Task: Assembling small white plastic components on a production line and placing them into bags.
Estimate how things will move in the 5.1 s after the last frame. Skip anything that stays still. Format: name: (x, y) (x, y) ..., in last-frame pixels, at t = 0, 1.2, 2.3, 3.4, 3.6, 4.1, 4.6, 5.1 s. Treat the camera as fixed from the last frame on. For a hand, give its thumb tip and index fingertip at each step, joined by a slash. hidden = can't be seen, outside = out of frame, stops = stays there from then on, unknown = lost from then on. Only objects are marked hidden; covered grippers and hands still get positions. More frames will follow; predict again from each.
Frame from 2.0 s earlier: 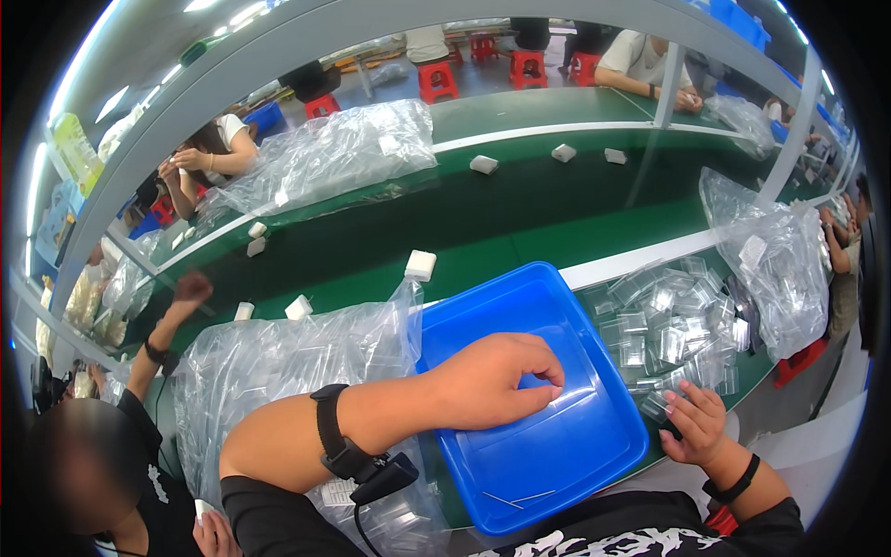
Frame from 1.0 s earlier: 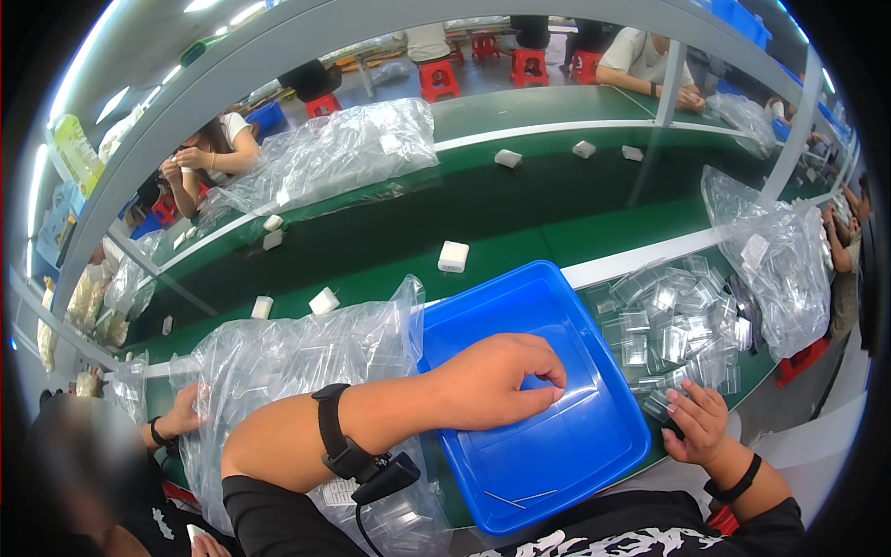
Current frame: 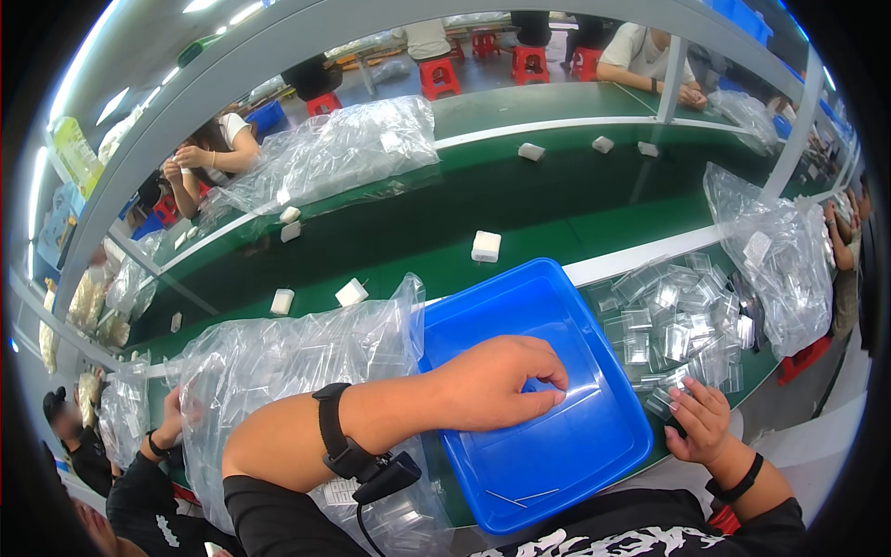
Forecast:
left hand: (553, 400)/(557, 390) (555, 402)/(559, 390) (649, 330)/(674, 281) (640, 463)/(644, 444) (623, 471)/(621, 459) (613, 450)/(616, 447) (599, 448)/(599, 446) (608, 458)/(608, 454)
right hand: (670, 426)/(676, 407) (673, 426)/(677, 408) (678, 425)/(674, 408) (678, 429)/(685, 400) (678, 426)/(684, 398) (691, 421)/(687, 410) (672, 329)/(675, 314) (677, 413)/(673, 399)

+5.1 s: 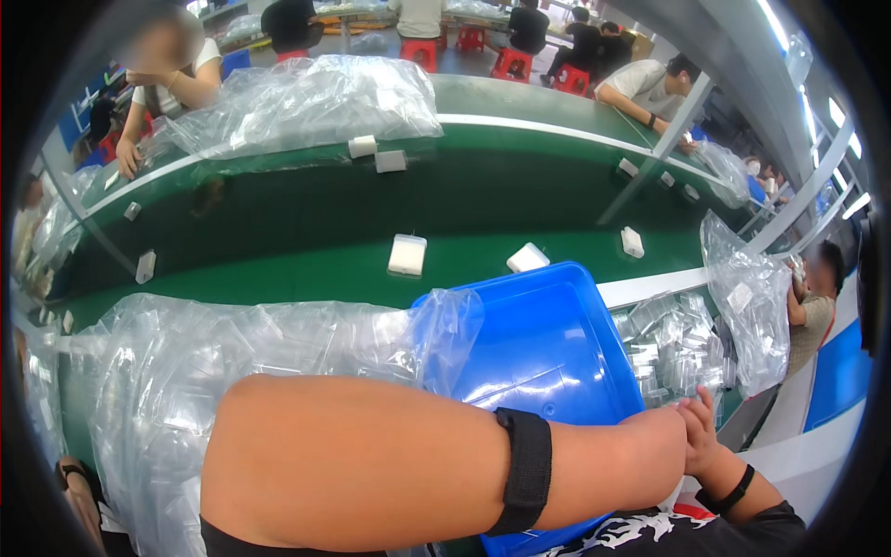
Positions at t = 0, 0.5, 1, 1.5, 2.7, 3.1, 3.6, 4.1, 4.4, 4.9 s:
white plastic component with metal pin: (528, 259) (528, 259) (553, 256) (624, 218) hidden (817, 439) (835, 427) (793, 438) (772, 446) (754, 458)
clear plastic case: hidden hidden hidden hidden hidden hidden hidden (667, 425) (704, 458) (707, 475)
left hand: (619, 491)/(617, 487) (611, 487)/(612, 485) (612, 481)/(612, 475) (641, 452)/(643, 450) (787, 462)/(805, 425) (772, 464)/(788, 432) (643, 447)/(647, 427) (659, 439)/(667, 421) (698, 470)/(718, 445) (693, 484)/(720, 460)
right hand: (662, 443)/(664, 430) (686, 372)/(678, 358) (583, 278)/(546, 259) (639, 236)/(632, 180) (798, 482)/(822, 436) (793, 468)/(796, 433) (797, 423)/(792, 408) (753, 447)/(756, 435) (738, 456)/(746, 439) (721, 469)/(728, 448)

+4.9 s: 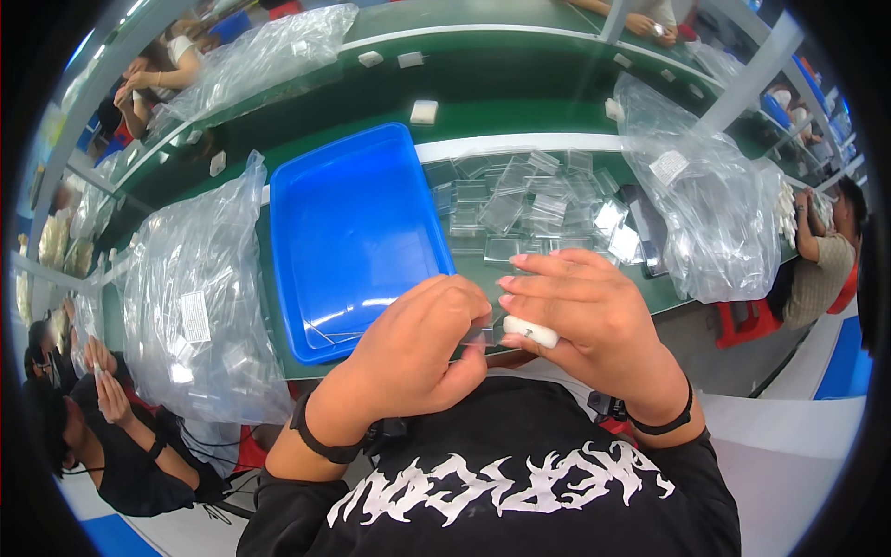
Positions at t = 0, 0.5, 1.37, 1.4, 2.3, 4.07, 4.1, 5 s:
white plastic component with metal pin: (530, 331) (510, 330) (510, 338) (509, 340) (506, 345) (527, 334) (529, 333) (513, 348)
clear plastic case: (479, 336) (485, 330) (492, 344) (491, 345) (485, 352) (481, 352) (484, 349) (493, 359)
left hand: (470, 344)/(483, 315) (474, 349)/(490, 309) (499, 361)/(494, 326) (500, 363)/(494, 327) (485, 376)/(490, 332) (488, 364)/(498, 329) (493, 367)/(501, 329) (497, 379)/(510, 340)
right hand: (511, 340)/(512, 308) (513, 336)/(504, 299) (525, 363)/(520, 331) (526, 366)/(521, 337) (530, 370)/(524, 353) (541, 361)/(532, 314) (542, 360)/(532, 315) (528, 365)/(517, 320)

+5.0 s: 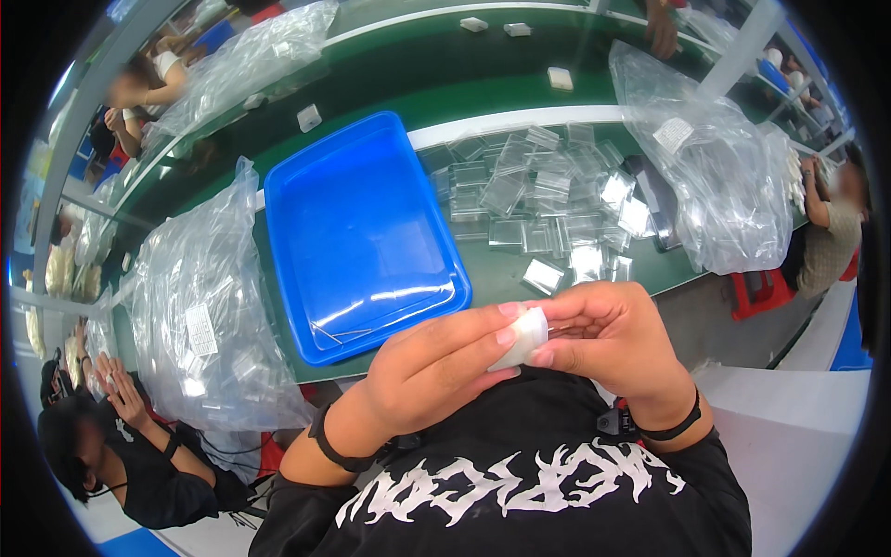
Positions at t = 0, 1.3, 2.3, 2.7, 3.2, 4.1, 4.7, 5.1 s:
white plastic component with metal pin: (522, 337) (527, 360) (514, 358) (511, 354) (510, 351) (519, 349) (510, 355) (501, 358)
clear plastic case: (501, 351) (514, 365) (487, 360) (485, 357) (493, 353) (502, 353) (498, 356) (491, 358)
left hand: (508, 370)/(517, 330) (496, 396)/(517, 373) (495, 371)/(508, 339) (493, 371)/(508, 342) (501, 367)/(511, 338) (505, 367)/(518, 333) (499, 366)/(510, 339) (495, 366)/(505, 339)
right hand: (539, 354)/(525, 307) (531, 382)/(520, 334) (553, 374)/(530, 340) (551, 375)/(529, 345) (540, 372)/(535, 348) (544, 370)/(541, 349) (535, 378)/(526, 347) (528, 381)/(515, 347)

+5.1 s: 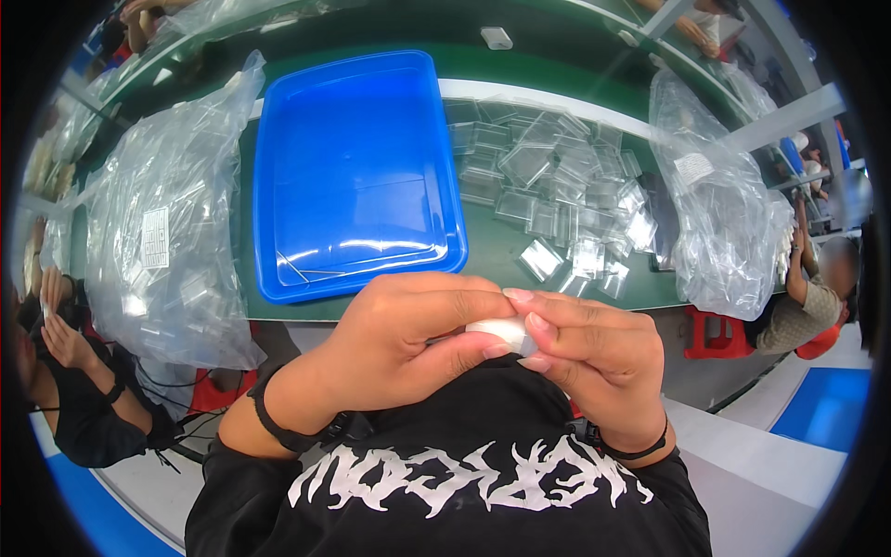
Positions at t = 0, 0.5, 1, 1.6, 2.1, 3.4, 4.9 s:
white plastic component with metal pin: (501, 336) (475, 278) (499, 327) (505, 310) (476, 294) (498, 312) (512, 315)
clear plastic case: (490, 334) (484, 284) (525, 344) (532, 324) (499, 303) (522, 320) (520, 325)
left hand: (493, 344)/(511, 316) (500, 316)/(503, 274) (496, 390)/(510, 302) (507, 389)/(508, 254) (503, 305)/(518, 219) (499, 377)/(523, 268) (499, 358)/(503, 272)
right hand: (523, 367)/(522, 327) (487, 360)/(534, 256) (521, 378)/(552, 284) (527, 362)/(554, 276) (508, 332)/(538, 244) (524, 367)/(550, 271) (519, 351)/(540, 329)

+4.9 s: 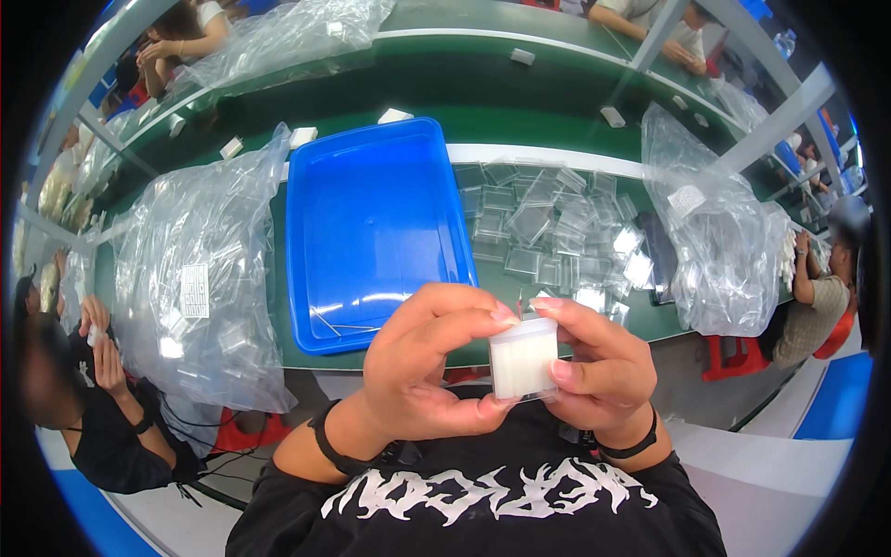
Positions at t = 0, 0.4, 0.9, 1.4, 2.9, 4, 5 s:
white plastic component with metal pin: (523, 358) (514, 307) (522, 323) (521, 349) (581, 85) stops
clear plastic case: (525, 366) (512, 315) (522, 327) (516, 354) hidden hidden hidden
white plastic component with metal pin: (394, 117) (394, 117) (394, 117) (394, 117) (482, 116) (584, 319) (716, 346)
left hand: (509, 394)/(507, 325) (503, 354)/(493, 272) (511, 374)/(522, 308) (503, 388)/(501, 320) (378, 362)/(388, 347) (506, 324)/(505, 219) (506, 285)/(507, 241)
right hand: (526, 388)/(539, 368) (526, 363)/(538, 320) (546, 325)/(541, 288) (530, 398)/(527, 320) (497, 124)/(495, 105) (561, 332)/(536, 214) (656, 314)/(638, 289)

